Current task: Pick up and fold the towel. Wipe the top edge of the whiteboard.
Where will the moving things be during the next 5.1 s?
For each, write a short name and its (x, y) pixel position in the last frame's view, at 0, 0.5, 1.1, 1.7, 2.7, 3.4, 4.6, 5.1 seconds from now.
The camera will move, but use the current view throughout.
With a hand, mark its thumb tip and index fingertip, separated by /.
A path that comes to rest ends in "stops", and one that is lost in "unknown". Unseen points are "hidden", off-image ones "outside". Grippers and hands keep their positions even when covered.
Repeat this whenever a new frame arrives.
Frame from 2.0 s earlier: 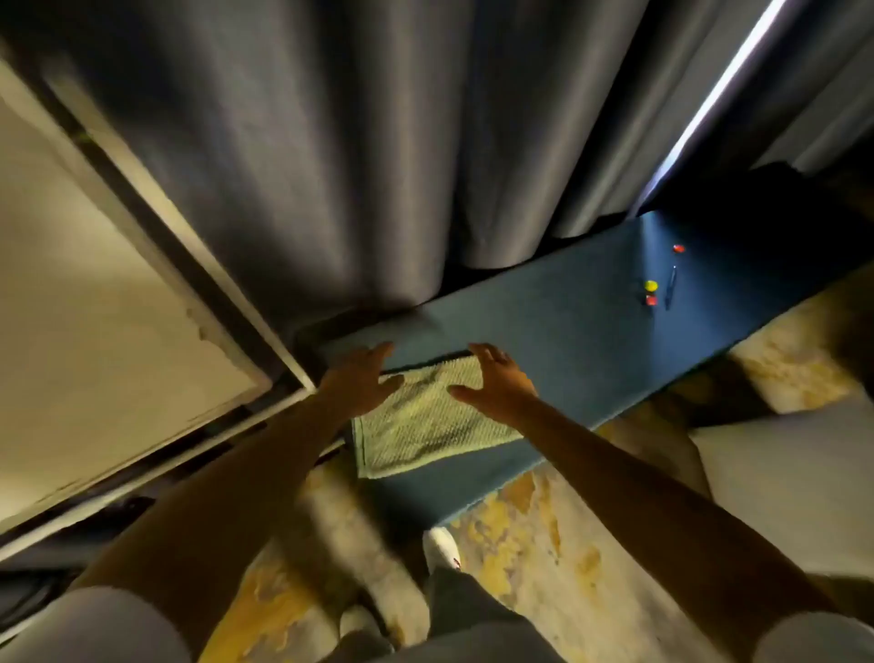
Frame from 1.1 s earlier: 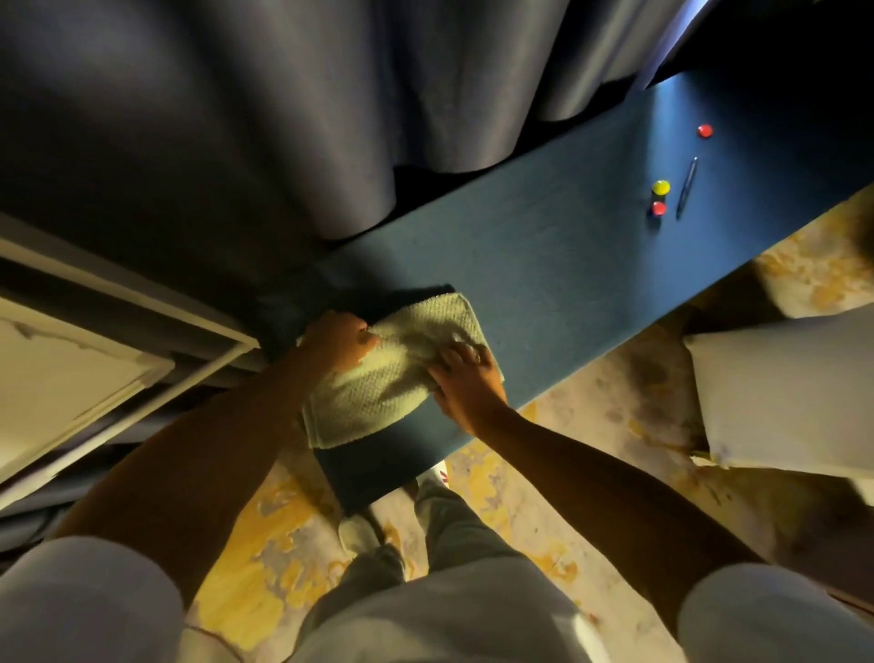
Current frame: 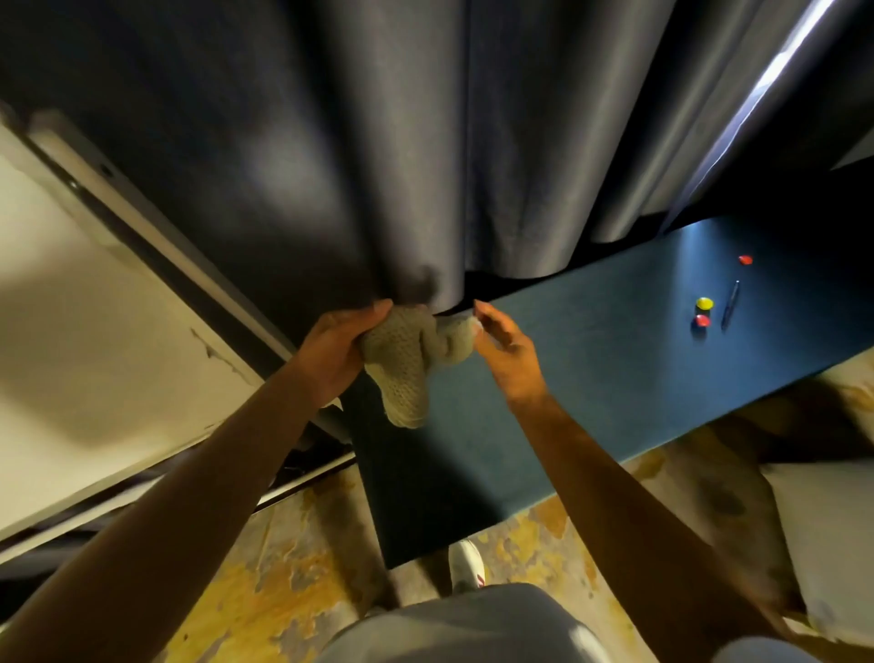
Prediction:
green textured towel: (410, 353) (403, 342) (371, 297) (119, 418) outside outside hidden hidden
left hand: (389, 300)/(399, 312) (357, 287)/(380, 292) (318, 261)/(321, 271) (4, 373)/(47, 364) outside unknown
right hand: (473, 336)/(477, 312) (462, 309)/(435, 326) (445, 251)/(435, 242) (177, 340)/(188, 358) outside unknown

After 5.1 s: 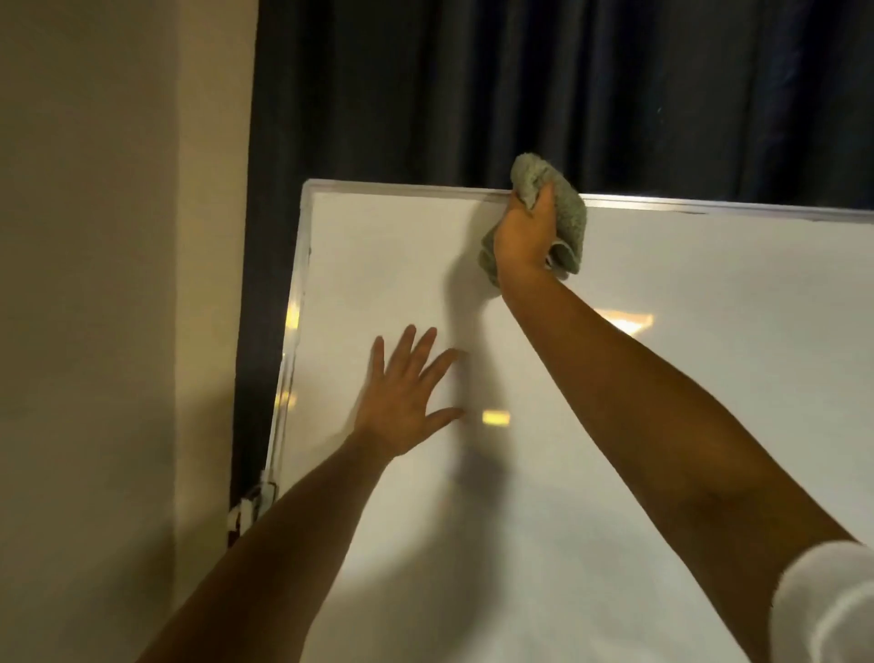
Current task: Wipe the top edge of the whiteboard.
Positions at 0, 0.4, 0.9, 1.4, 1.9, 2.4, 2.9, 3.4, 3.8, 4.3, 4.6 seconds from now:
green textured towel: (549, 219) (482, 207) (410, 194) (377, 203) (411, 232) (436, 185) (406, 210) (393, 221) (442, 224) (542, 227) (600, 229)
left hand: (460, 407)/(447, 347) (447, 361)/(433, 306) (444, 367)/(432, 317) (443, 345)/(431, 299) (461, 348)/(452, 314) (465, 340)/(459, 308) (457, 332)/(451, 303) (454, 339)/(452, 306) (464, 340)/(462, 302) (502, 336)/(496, 294) (537, 335)/(529, 294)

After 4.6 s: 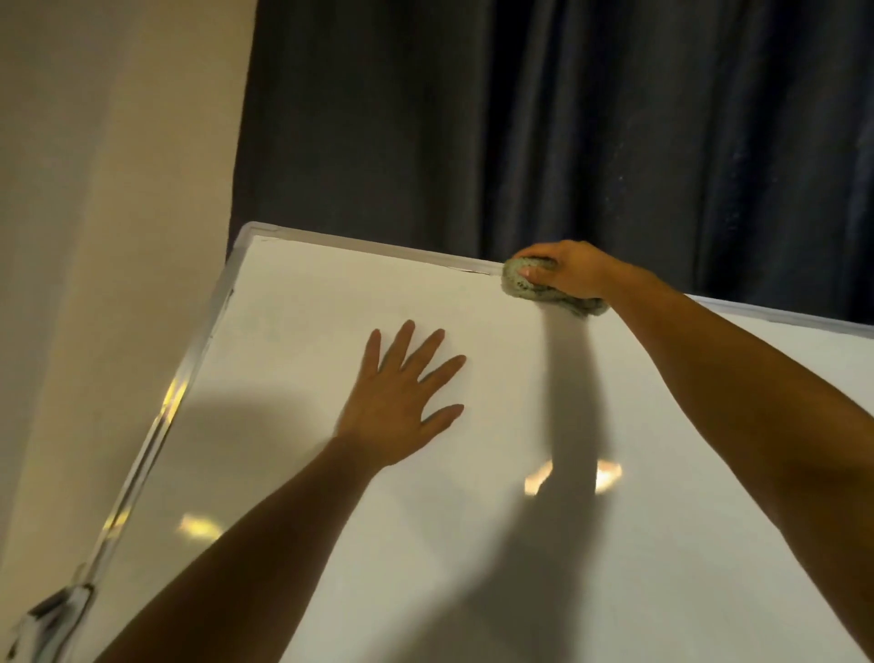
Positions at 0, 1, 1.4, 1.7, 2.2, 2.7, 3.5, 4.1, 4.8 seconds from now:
green textured towel: (546, 287) (637, 280) (792, 304) (737, 295) (819, 309) outside outside outside outside
left hand: (456, 405)/(455, 353) (607, 426)/(600, 356) (650, 440)/(643, 377) (806, 466)/(795, 398) (866, 467)/(851, 394) outside outside outside outside
right hand: (522, 273)/(512, 261) (621, 266)/(607, 244) (787, 292)/(765, 269) (721, 278)/(698, 257) (805, 297)/(783, 276) outside outside outside outside

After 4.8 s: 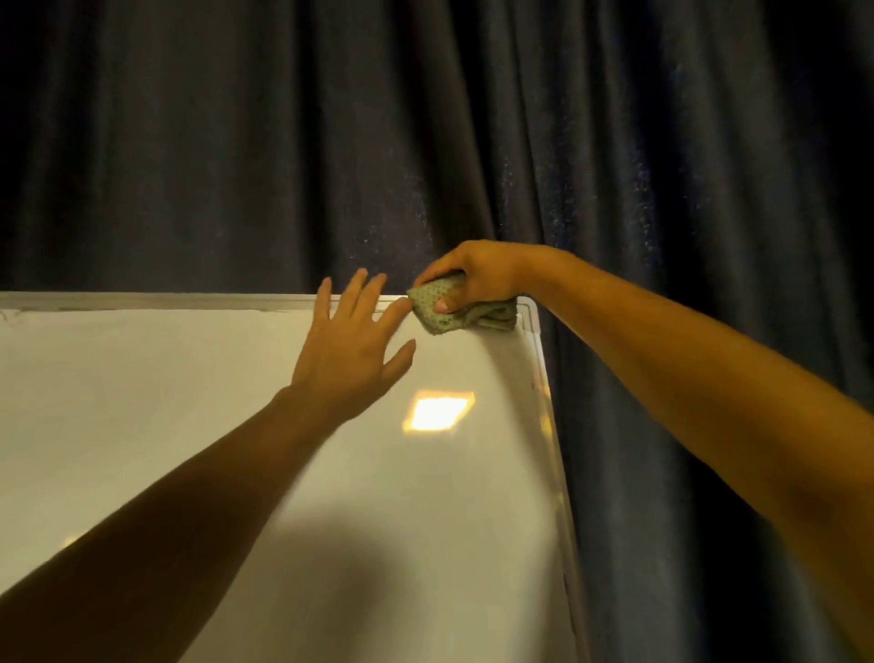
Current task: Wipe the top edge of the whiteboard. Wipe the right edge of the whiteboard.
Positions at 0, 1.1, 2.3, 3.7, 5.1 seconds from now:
green textured towel: (459, 306) (508, 300) (497, 504) outside outside
left hand: (415, 341)/(400, 305) (431, 402)/(422, 357) (468, 465)/(451, 399) (498, 565)/(476, 483) (543, 659)/(511, 597)
right hand: (435, 307)/(414, 286) (496, 290)/(481, 267) (496, 504)/(505, 468) outside outside

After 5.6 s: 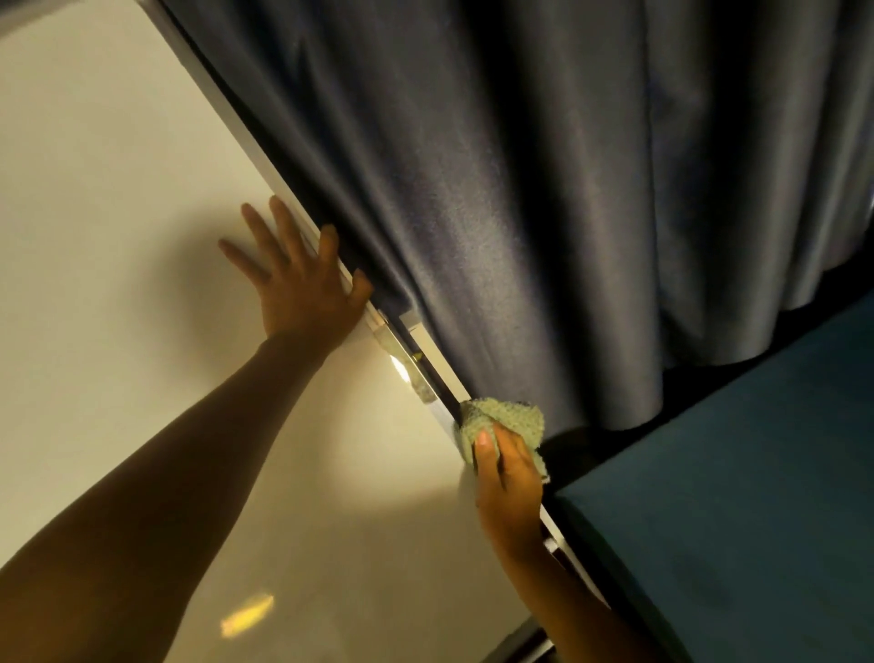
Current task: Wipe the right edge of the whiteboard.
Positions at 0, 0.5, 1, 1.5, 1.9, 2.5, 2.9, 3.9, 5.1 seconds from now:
green textured towel: (503, 432) (427, 433) (477, 499) (515, 534) (471, 469) (557, 569) (565, 599) outside outside
metal-framed whiteboard: (164, 396) (164, 396) (164, 396) (164, 396) (188, 423) (236, 415) (238, 449) (233, 406) (233, 406)
left hand: (362, 258)/(325, 230) (360, 282)/(326, 241) (356, 283)/(327, 257) (380, 305)/(340, 243) (426, 480)/(412, 403) (477, 462)/(441, 386) (511, 550)/(493, 462) outside/(438, 594) outside
right hand: (488, 433)/(486, 430) (423, 432)/(430, 392) (477, 506)/(474, 474) (512, 513)/(499, 490) (473, 468)/(469, 437) (551, 547)/(540, 516) (576, 590)/(585, 554) outside outside

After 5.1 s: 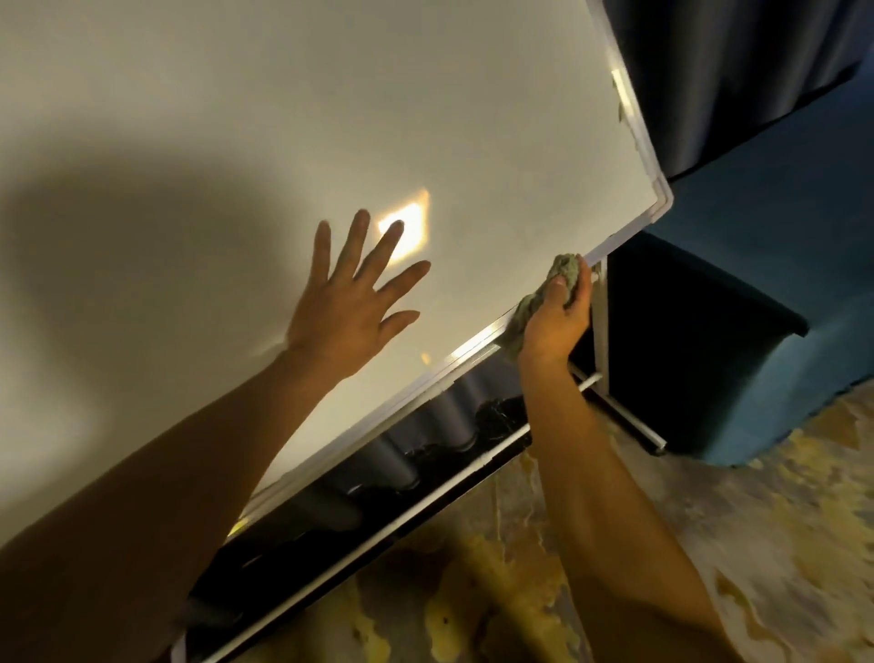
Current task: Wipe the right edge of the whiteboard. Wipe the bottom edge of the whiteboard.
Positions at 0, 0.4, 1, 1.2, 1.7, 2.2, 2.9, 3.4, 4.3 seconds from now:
green textured towel: (544, 298) (415, 392) (282, 497) (262, 509) (312, 469) (166, 565) (170, 566) (33, 646) outside
left hand: (418, 315)/(420, 244) (374, 336)/(385, 277) (322, 379)/(341, 332) (271, 448)/(281, 384) (172, 478)/(137, 394) (136, 493)/(100, 417) outside outside outside
right hand: (555, 283)/(571, 264) (428, 373)/(448, 348) (292, 473)/(314, 442) (275, 484)/(307, 452) (322, 446)/(355, 418) (178, 540)/(218, 504) (168, 553)/(212, 522) (43, 626)/(84, 591) outside

